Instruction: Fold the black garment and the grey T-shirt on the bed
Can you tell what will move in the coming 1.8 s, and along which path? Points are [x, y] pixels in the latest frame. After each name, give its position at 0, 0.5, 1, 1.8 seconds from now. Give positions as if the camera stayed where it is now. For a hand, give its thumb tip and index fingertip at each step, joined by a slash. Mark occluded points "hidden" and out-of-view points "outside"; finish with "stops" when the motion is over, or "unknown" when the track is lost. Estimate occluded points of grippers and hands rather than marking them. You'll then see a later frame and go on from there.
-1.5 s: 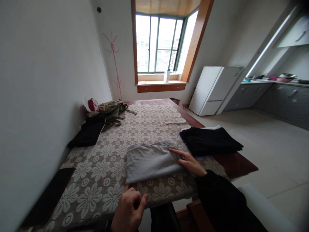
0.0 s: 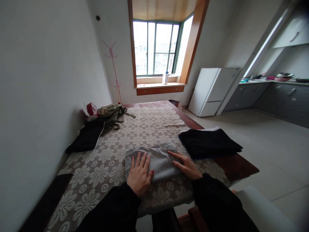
left hand: [152, 171]/[150, 157] [153, 171]/[150, 156] [59, 193]/[50, 187] [37, 205]/[41, 195]

